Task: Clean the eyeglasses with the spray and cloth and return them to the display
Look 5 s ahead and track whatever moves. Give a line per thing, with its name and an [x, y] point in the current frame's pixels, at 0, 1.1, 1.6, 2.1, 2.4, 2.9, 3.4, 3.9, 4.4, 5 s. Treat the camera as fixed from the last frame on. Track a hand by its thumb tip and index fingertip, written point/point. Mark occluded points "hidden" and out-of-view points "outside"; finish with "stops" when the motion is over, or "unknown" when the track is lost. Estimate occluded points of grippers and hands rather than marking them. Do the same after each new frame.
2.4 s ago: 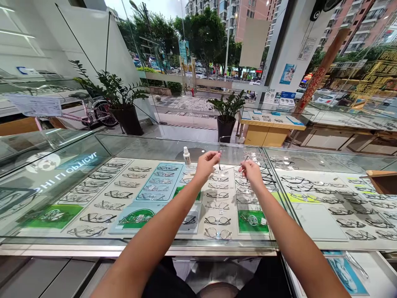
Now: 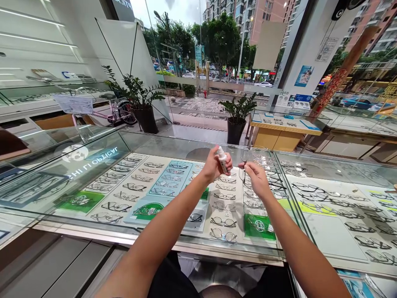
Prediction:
small spray bottle: [223, 161] [235, 173] [209, 148] [201, 153] stops
beige cleaning cloth: hidden [210, 175] [210, 175] [210, 175] [210, 175] [210, 175] [219, 172] [220, 166] [239, 161] [246, 163]
left hand: [218, 142]/[226, 162] [242, 164]/[236, 178] [213, 153]/[212, 152] [204, 158]/[202, 153] [204, 155]/[198, 145] [221, 170]/[223, 167] [218, 166]/[218, 168] [213, 154]/[213, 158] [232, 156]/[229, 160] [239, 156]/[231, 158]
right hand: [245, 166]/[240, 170] [249, 163]/[242, 164] [249, 163]/[243, 164] [247, 164]/[241, 165] [247, 164]/[242, 165] [248, 163]/[242, 165] [246, 164]/[240, 167] [245, 165]/[239, 167] [241, 167]/[236, 170] [238, 170]/[231, 172]

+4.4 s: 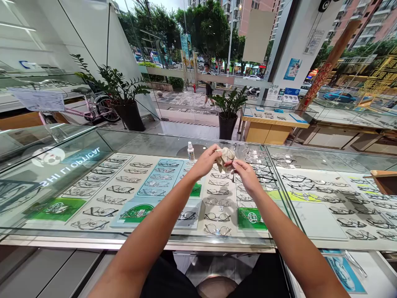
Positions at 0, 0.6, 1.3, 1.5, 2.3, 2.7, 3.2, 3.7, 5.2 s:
beige cleaning cloth: [225, 157] [232, 159] [227, 161] [228, 160] [232, 160] [235, 163] [234, 162] [212, 176] [221, 180]
left hand: [222, 152]/[219, 156] [229, 152]/[221, 154] [229, 153]/[228, 159] [227, 152]/[226, 157] [234, 162]/[232, 152] [228, 152]/[230, 155] [228, 151]/[228, 156] [219, 153]/[221, 162] [237, 173]/[234, 171]
right hand: [232, 162]/[227, 165] [228, 166]/[222, 169] [227, 168]/[221, 171] [229, 167]/[224, 168] [234, 166]/[232, 164] [232, 167]/[228, 169] [230, 167]/[226, 168] [237, 169]/[232, 171] [235, 158]/[233, 160]

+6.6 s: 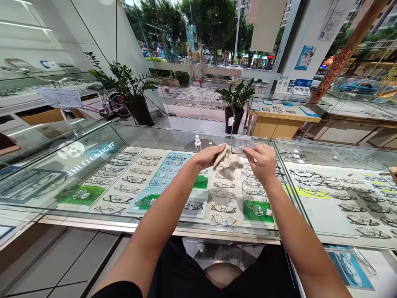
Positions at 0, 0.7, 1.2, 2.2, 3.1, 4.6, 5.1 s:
thin-framed eyeglasses: [236, 151] [244, 150] [243, 150] [243, 157] [238, 156] [230, 155] [234, 159]
beige cleaning cloth: [226, 161] [233, 165] [238, 162] [241, 162] [237, 163] [227, 154] [228, 159]
left hand: [228, 145]/[230, 154] [237, 152]/[236, 162] [245, 155]/[244, 158] [245, 156]/[243, 161] [241, 149]/[239, 159] [230, 149]/[228, 154] [233, 158]/[234, 156]
right hand: [245, 152]/[242, 150] [245, 152]/[248, 154] [245, 149]/[244, 151] [246, 148]/[244, 150] [242, 151]/[241, 151] [232, 159]/[231, 162] [235, 160]/[234, 163]

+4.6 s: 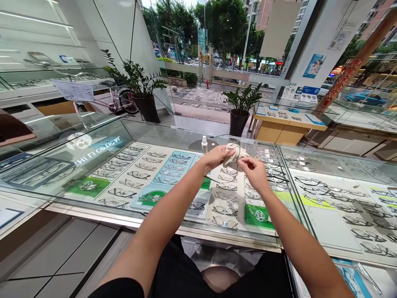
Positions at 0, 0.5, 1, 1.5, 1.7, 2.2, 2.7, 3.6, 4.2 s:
thin-framed eyeglasses: [238, 157] [242, 162] [244, 164] [243, 164] [248, 162] [247, 164] [256, 160] [261, 156] [266, 148]
beige cleaning cloth: [234, 156] [235, 161] [236, 162] [235, 165] [239, 161] [238, 164] [238, 159] [240, 166] [228, 170]
left hand: [238, 151]/[235, 156] [242, 161]/[241, 159] [243, 154]/[240, 162] [243, 152]/[240, 162] [246, 155]/[242, 159] [241, 146]/[240, 160] [231, 150]/[231, 152] [241, 158]/[239, 162] [226, 158]/[225, 155]
right hand: [239, 161]/[238, 164] [242, 163]/[241, 165] [244, 162]/[244, 165] [244, 163]/[243, 166] [248, 159]/[247, 164] [248, 159]/[248, 164] [261, 150]/[261, 153] [265, 147]/[265, 151] [269, 146]/[268, 150]

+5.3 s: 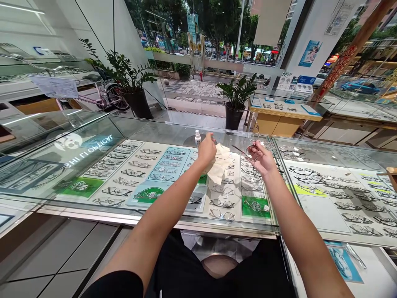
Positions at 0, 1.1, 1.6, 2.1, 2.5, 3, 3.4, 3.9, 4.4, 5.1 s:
thin-framed eyeglasses: [253, 144] [249, 150] [250, 150] [255, 142] [256, 145] [247, 144] [244, 119] [252, 75] [252, 86] [252, 88]
left hand: [216, 144]/[216, 136] [221, 156]/[221, 155] [227, 162]/[223, 151] [230, 157]/[226, 148] [243, 158]/[245, 153] [234, 145]/[239, 143] [220, 117]/[220, 114] [206, 66]/[204, 55] [216, 81]/[220, 68] [216, 83]/[218, 71]
right hand: [256, 141]/[257, 144] [254, 141]/[253, 145] [254, 141]/[253, 145] [257, 140]/[255, 142] [263, 138]/[260, 139] [261, 138]/[254, 143] [271, 135]/[267, 125] [298, 88]/[299, 78] [287, 90]/[286, 87] [286, 92]/[284, 90]

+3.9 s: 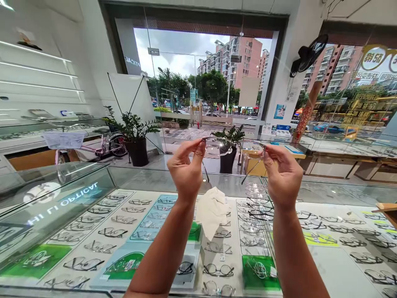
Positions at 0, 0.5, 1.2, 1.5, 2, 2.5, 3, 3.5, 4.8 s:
left hand: [205, 145]/[204, 139] [212, 147]/[214, 140] [212, 148]/[213, 142] [214, 150]/[215, 144] [217, 151]/[219, 145] [213, 147]/[212, 143] [213, 147]/[213, 144] [218, 151]/[220, 147] [216, 150]/[217, 146]
right hand: [265, 154]/[264, 148] [261, 151]/[260, 149] [261, 152]/[260, 149] [261, 152]/[259, 149] [262, 152]/[260, 149] [258, 153]/[256, 151] stops

